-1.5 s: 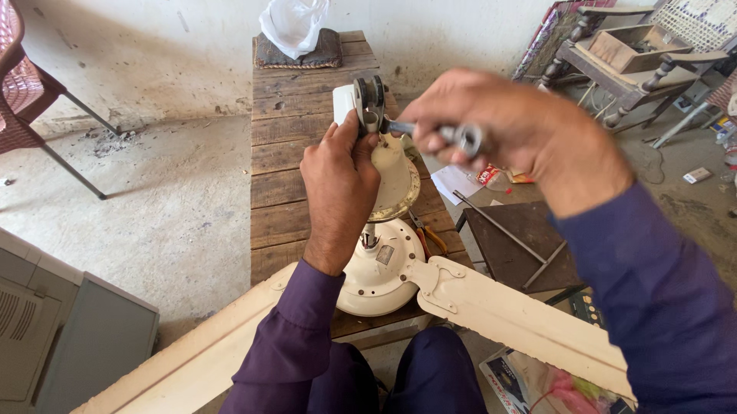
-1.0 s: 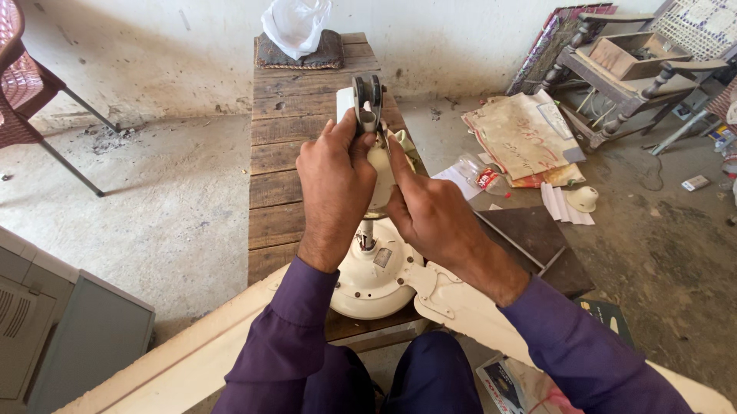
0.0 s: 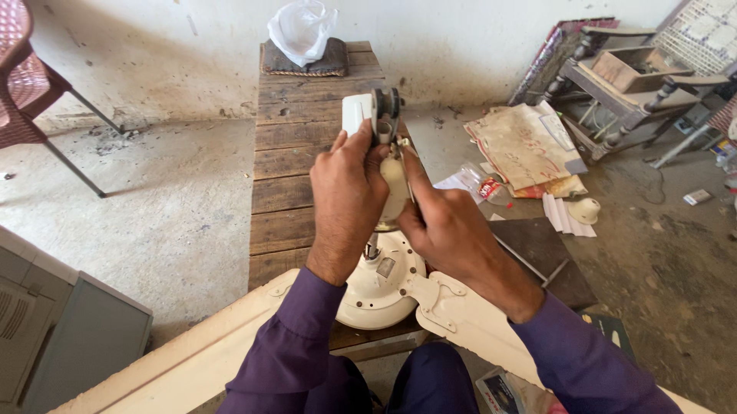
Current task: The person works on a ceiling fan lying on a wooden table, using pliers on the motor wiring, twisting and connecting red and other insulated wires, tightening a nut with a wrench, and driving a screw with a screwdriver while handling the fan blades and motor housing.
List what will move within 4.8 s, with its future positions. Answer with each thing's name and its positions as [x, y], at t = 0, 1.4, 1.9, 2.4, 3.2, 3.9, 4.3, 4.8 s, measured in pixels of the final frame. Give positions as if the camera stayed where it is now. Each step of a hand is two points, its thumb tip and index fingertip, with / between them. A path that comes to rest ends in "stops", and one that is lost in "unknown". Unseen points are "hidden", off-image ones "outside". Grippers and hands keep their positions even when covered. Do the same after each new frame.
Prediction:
silver combination wrench: [407, 178] [440, 164] [458, 124] [423, 122] stops
left hand: [381, 140]/[375, 119] [378, 138]/[375, 118] [389, 143]/[383, 120] [369, 138]/[366, 127] [366, 136]/[359, 125] [376, 140]/[361, 124] [368, 133]/[357, 133] [370, 136]/[355, 132]
right hand: [400, 207]/[406, 144] [424, 163]/[405, 143] [428, 141]/[433, 138] [392, 136]/[393, 127] [394, 133]/[392, 125] [395, 136]/[394, 129] stops

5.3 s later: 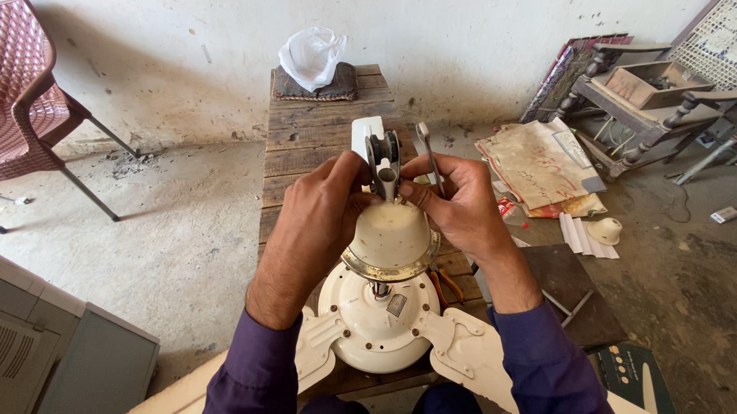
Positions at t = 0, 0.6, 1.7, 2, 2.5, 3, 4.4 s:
silver combination wrench: [435, 170] [440, 171] [450, 182] [447, 185] [442, 187] stops
left hand: [373, 189]/[363, 175] [372, 194]/[362, 181] [378, 188]/[369, 186] stops
right hand: [401, 187]/[400, 180] [403, 189]/[402, 178] [414, 181]/[403, 180] [410, 187]/[401, 192] [403, 195]/[395, 191] [408, 191]/[399, 194] [407, 188]/[402, 198]

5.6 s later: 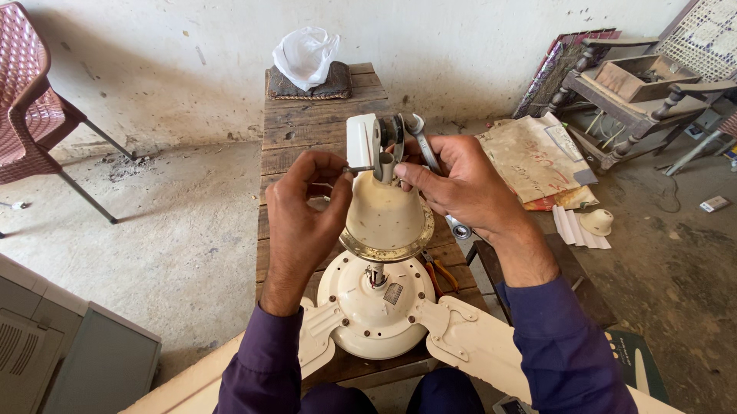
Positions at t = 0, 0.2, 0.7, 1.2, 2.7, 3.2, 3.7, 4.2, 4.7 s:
silver combination wrench: [436, 173] [440, 172] [497, 198] [588, 273] [612, 290] [595, 302] [582, 309] stops
metal hanging shackle with rubber roller: [388, 143] [394, 138] [457, 154] [535, 243] [535, 293] stops
small metal bolt: [360, 169] [355, 164] [383, 195] [514, 285] [524, 288] [517, 288] stops
left hand: [347, 174]/[344, 167] [336, 168]/[334, 166] [379, 214]/[371, 208] [524, 300]/[520, 288] [530, 289]/[536, 279] [506, 326]/[509, 315] [474, 334]/[477, 322] [391, 347]/[391, 330] [350, 387]/[352, 367]
right hand: [399, 172]/[403, 180] [404, 167]/[403, 174] [461, 184]/[458, 191] [543, 261]/[545, 269] [587, 282]/[581, 283] [589, 292]/[591, 297] [587, 275]/[587, 277] [469, 273]/[464, 269] outside

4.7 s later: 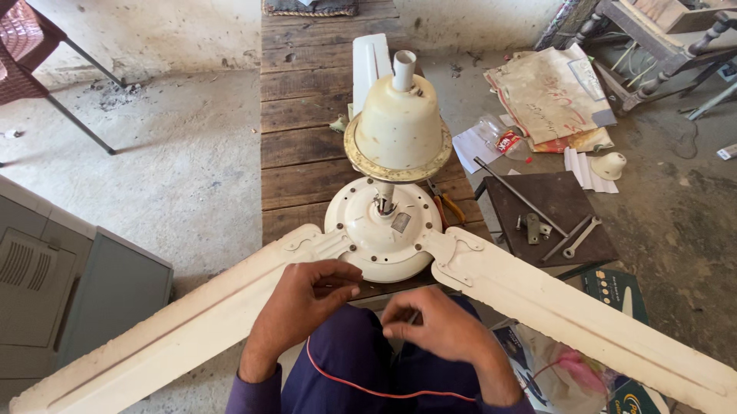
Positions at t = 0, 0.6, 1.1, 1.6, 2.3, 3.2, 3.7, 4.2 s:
red insulated wire: [386, 394] [386, 394] [375, 391] [384, 317] [432, 313] [421, 273] [426, 240] [404, 175]
left hand: [357, 292]/[359, 276] [343, 317]/[349, 300] [323, 349]/[310, 335] [333, 285]/[360, 280] [330, 218]/[347, 224] [379, 207]/[408, 205] [389, 214]/[400, 211] [347, 152]/[369, 163]
right hand: [384, 335]/[386, 327] [381, 349]/[381, 341] [385, 404]/[385, 393] [403, 341]/[394, 331] [463, 318]/[450, 301] [416, 276]/[412, 273] [441, 269]/[438, 247] [433, 201]/[429, 180]

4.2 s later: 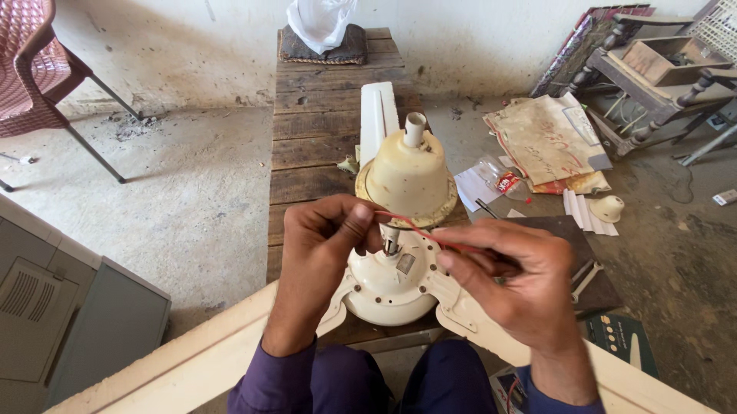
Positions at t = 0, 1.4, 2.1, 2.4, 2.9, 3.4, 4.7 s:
red insulated wire: [424, 232] [458, 79] [450, 79] [437, 84] [482, 114] [583, 112] [499, 230]
left hand: [369, 206]/[388, 216] [416, 117]/[415, 92] [438, 108]/[426, 91] [433, 106]/[413, 95] [432, 106]/[418, 99] [441, 117]/[416, 94] [441, 124]/[421, 97]
right hand: [449, 256]/[446, 236] [442, 83]/[438, 71] [475, 69]/[470, 69] [473, 76]/[458, 76] [467, 140]/[467, 102] [442, 99]/[429, 97] [443, 112]/[433, 104]

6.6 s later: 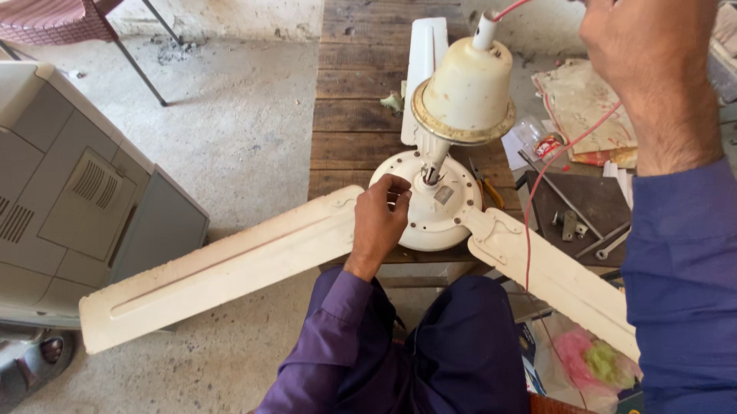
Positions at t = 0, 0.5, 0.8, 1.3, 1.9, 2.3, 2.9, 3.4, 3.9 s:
red insulated wire: hidden [673, 8] [650, 17] [611, 39] [593, 5] [551, 200] [562, 203] [586, 212] [573, 197]
left hand: [408, 191]/[404, 186] [441, 164]/[430, 145] [448, 161]/[446, 160] [443, 175]/[439, 165] [439, 192]/[436, 171] [440, 187]/[436, 172] [440, 188]/[436, 170] [443, 187]/[440, 169] [437, 185]/[440, 169]

